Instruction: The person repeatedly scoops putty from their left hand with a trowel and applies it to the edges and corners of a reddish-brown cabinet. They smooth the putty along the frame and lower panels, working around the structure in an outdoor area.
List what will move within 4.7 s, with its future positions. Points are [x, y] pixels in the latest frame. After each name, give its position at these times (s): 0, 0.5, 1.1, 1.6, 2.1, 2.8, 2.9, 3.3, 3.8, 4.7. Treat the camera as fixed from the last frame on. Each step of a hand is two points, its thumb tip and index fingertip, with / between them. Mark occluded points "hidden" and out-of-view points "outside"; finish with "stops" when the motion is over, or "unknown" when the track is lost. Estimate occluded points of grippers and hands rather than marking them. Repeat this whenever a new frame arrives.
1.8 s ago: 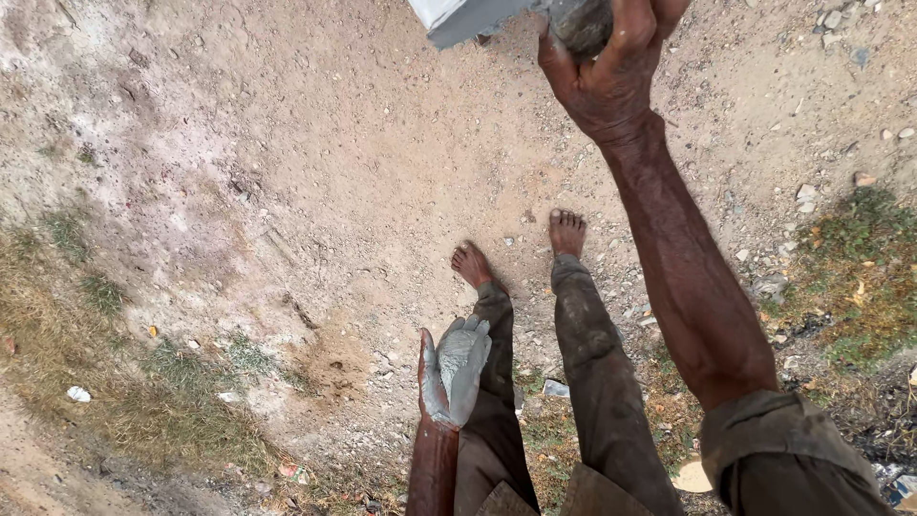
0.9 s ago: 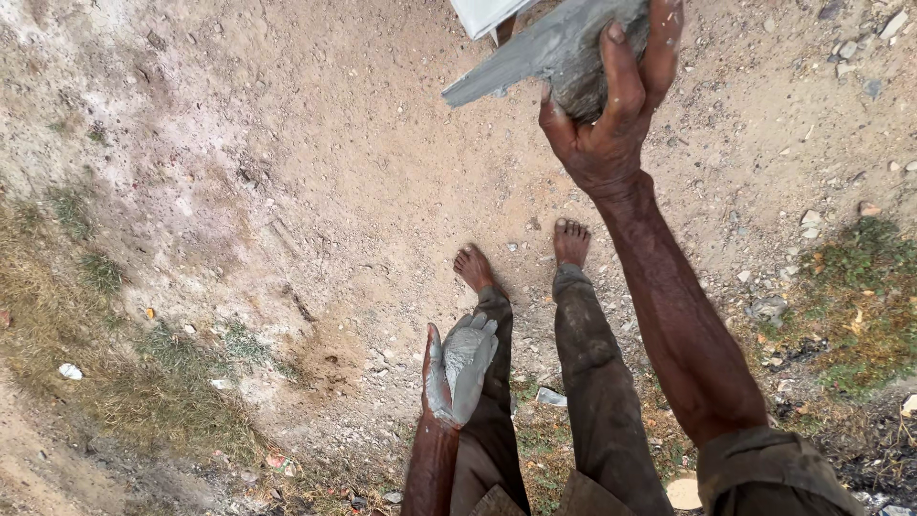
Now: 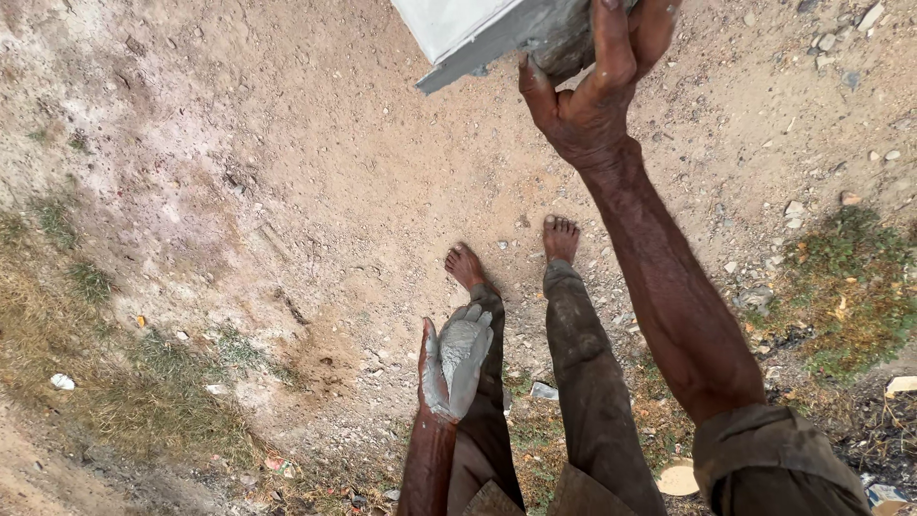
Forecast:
putty-coated T-shaped trowel: [547, 26] [620, 277] [702, 85] [585, 109] [482, 336] [753, 6] [688, 41] [485, 334] [700, 329] outside
lump of grey putty: [463, 351] [462, 297] [431, 330] [406, 383] [415, 299] [444, 398] [442, 400] [394, 392] [440, 407] outside
left hand: [424, 324]/[463, 306] [364, 283]/[458, 220] [348, 330]/[419, 263] [349, 371]/[403, 324] [300, 319]/[393, 229] [374, 392]/[430, 334] [376, 398]/[429, 340] [309, 413]/[374, 326] [277, 429]/[426, 289] unknown
right hand: [532, 66]/[607, 24] [618, 360]/[582, 265] [680, 175]/[719, 86] [562, 157]/[626, 52] [504, 410]/[486, 332] [824, 81]/[806, 1] [759, 106]/[719, 43] [546, 409]/[471, 348] [772, 420]/[714, 313] outside

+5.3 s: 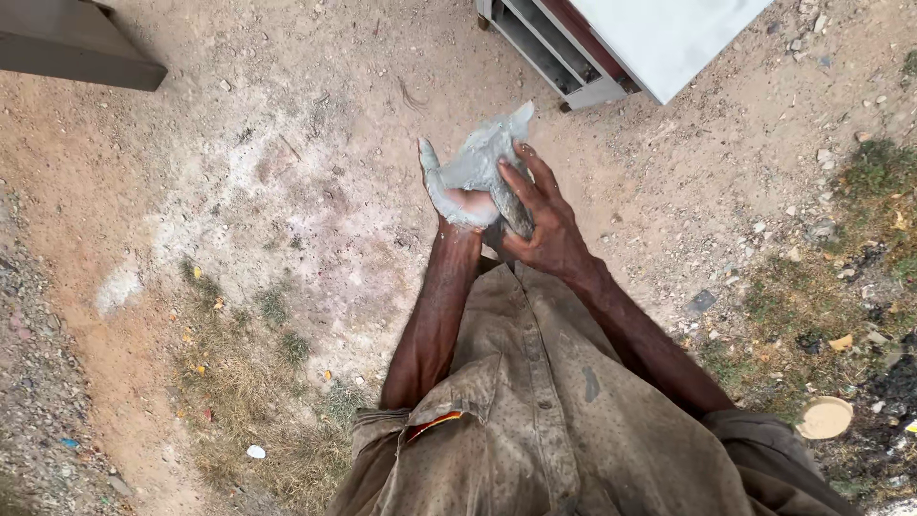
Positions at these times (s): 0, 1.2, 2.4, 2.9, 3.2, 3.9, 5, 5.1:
putty-coated T-shaped trowel: [493, 163] [570, 185] [585, 114] [577, 88] [590, 119] [583, 101] [587, 95] [579, 129]
lump of grey putty: [470, 163] [384, 152] [358, 167] [356, 164] [362, 167] [368, 169] [380, 157] [393, 136]
left hand: [425, 144]/[491, 127] [397, 107]/[424, 143] [367, 132]/[387, 160] [365, 131]/[385, 157] [371, 134]/[390, 161] [379, 136]/[397, 163] [389, 122]/[409, 144] [398, 100]/[421, 118]
right hand: [507, 231]/[509, 167] [532, 203]/[572, 188] [560, 114]/[589, 128] [558, 97]/[588, 105] [572, 116]/[597, 136] [556, 104]/[584, 116] [565, 97]/[592, 109] [547, 124]/[584, 141]

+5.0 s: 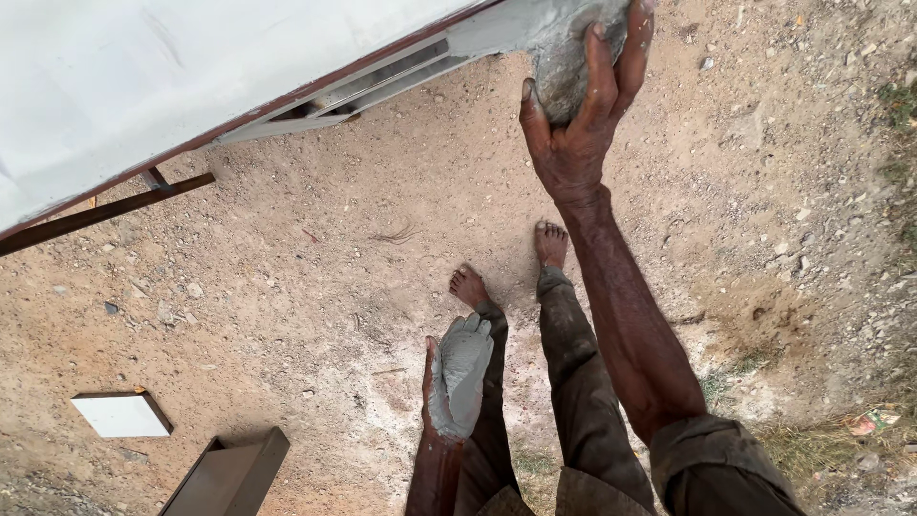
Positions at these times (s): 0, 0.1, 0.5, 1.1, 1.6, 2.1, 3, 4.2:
putty-coated T-shaped trowel: [559, 40] [606, 82] [618, 271] [731, 188] hidden hidden [601, 294] hidden
lump of grey putty: [463, 370] [450, 354] [481, 293] [480, 341] [468, 379] [493, 346] [542, 271] [519, 319]
left hand: [426, 338]/[460, 313] [409, 329]/[440, 291] [395, 266]/[478, 206] [423, 333]/[469, 283] [431, 367]/[462, 339] [456, 327]/[480, 299] [483, 282]/[535, 221] [478, 297]/[511, 268]
right hand: [530, 77]/[604, 48] [558, 133]/[640, 84] [629, 346]/[595, 265] [708, 241]/[751, 163] [713, 13]/outside outside [626, 344]/[610, 293] outside

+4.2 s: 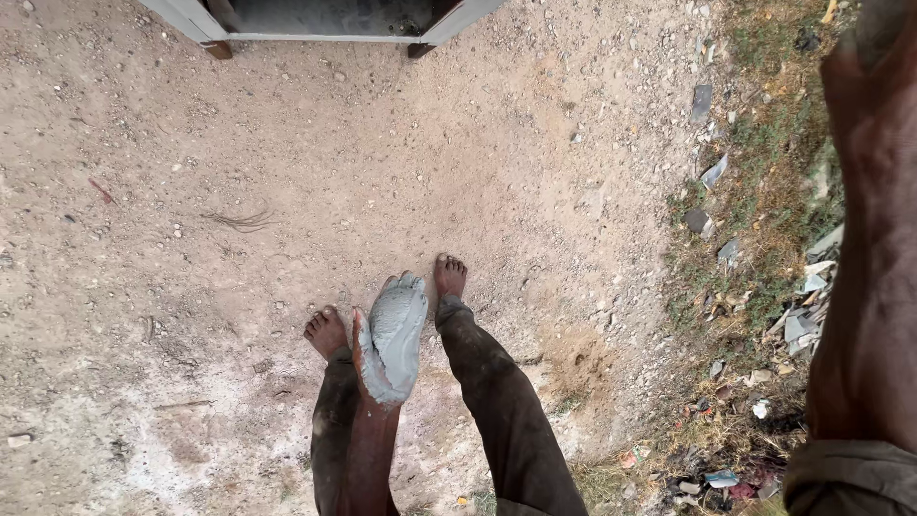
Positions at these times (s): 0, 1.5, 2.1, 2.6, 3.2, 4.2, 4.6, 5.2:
putty-coated T-shaped trowel: hidden [612, 302] [474, 32] [672, 87] [796, 357] outside outside outside
lump of grey putty: [397, 333] [460, 357] outside outside [701, 429] outside outside outside
left hand: [354, 300]/[395, 274] [332, 337]/[465, 249] outside/[175, 496] outside/[250, 458] [704, 458]/[704, 281] unknown
right hand: [847, 68]/[880, 9] [629, 337]/[587, 299] [444, 97]/[478, 30] [702, 83]/[737, 36] [849, 391]/[782, 336] outside outside outside

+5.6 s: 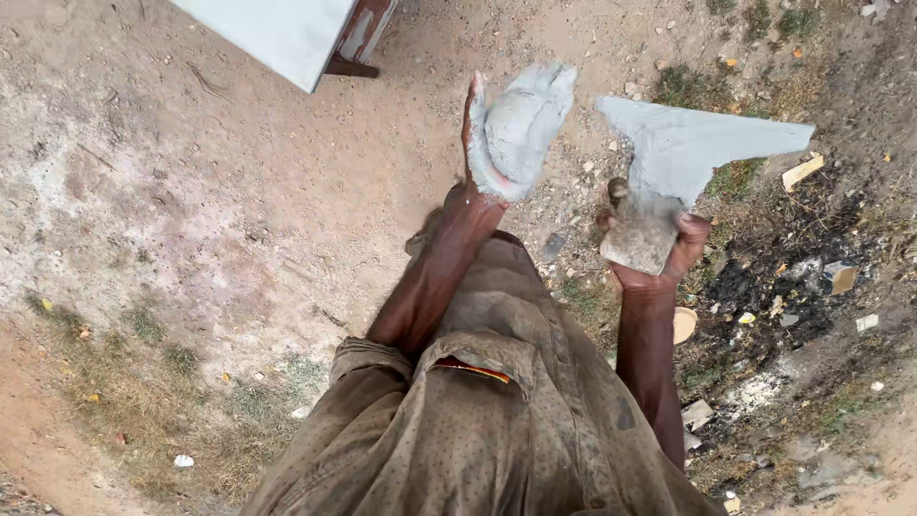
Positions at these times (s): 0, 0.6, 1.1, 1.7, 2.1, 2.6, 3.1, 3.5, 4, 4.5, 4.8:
putty-coated T-shaped trowel: [668, 169] [622, 152] [595, 60] [556, 40] outside outside outside outside outside [438, 36] [449, 38]
lump of grey putty: [521, 129] [543, 99] [517, 83] [462, 69] [467, 73] [442, 72] [426, 100] [428, 107] [422, 119] [413, 36] [406, 29]
left hand: [478, 74]/[554, 58] [511, 39]/[592, 39] [484, 48]/[513, 50] [433, 50]/[457, 37] [439, 46]/[466, 36] [416, 52]/[438, 36] [404, 96]/[422, 86] [403, 103]/[421, 93] [392, 105]/[408, 89] [379, 33]/outside [375, 36]/outside
right hand: [660, 210]/[638, 164] [682, 143]/[632, 132] [614, 80]/[594, 58] [574, 54]/[551, 40] outside outside outside outside outside [454, 64]/[441, 14] [468, 60]/[448, 22]

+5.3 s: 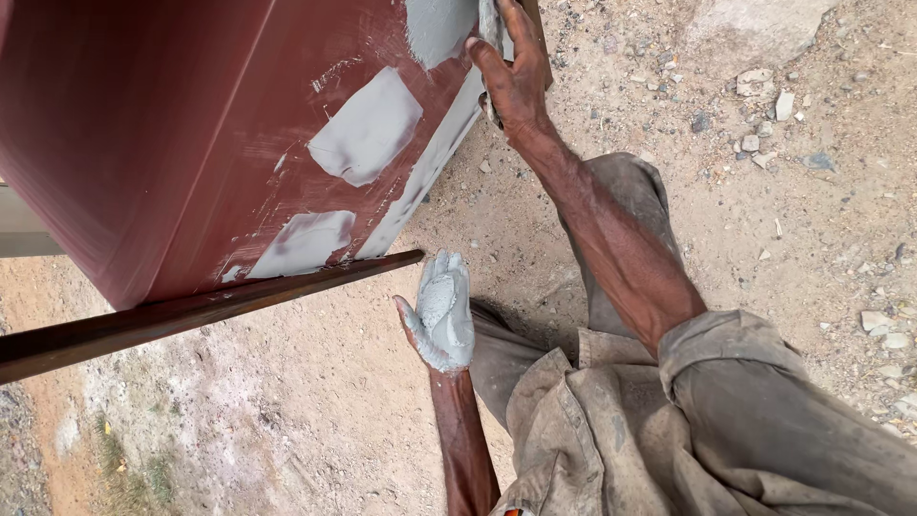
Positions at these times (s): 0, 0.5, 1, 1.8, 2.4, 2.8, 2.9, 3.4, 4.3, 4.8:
putty-coated T-shaped trowel: [490, 32] [487, 39] [451, 88] [489, 280] [505, 228] [455, 126] [455, 126] [376, 183] [453, 310] [471, 125]
lump of grey putty: [446, 308] [453, 317] [430, 300] [420, 290] [415, 282] [454, 337] [453, 339] [440, 367] [415, 301] [424, 335]
left hand: [390, 300]/[431, 259] [407, 307]/[442, 273] [385, 289]/[412, 254] [365, 308]/[400, 247] [369, 270]/[411, 235] [409, 322]/[446, 294] [410, 326]/[446, 299] [399, 356]/[431, 324] [364, 332]/[383, 268] [370, 342]/[400, 288]
right hand: [472, 52]/outside [471, 29]/outside [447, 118]/[455, 67] [530, 312]/[483, 271] [519, 252]/[499, 214] [448, 141]/[462, 92] [445, 130]/[462, 85] [357, 176]/[402, 119] [497, 337]/[449, 301] [477, 157]/[482, 106]

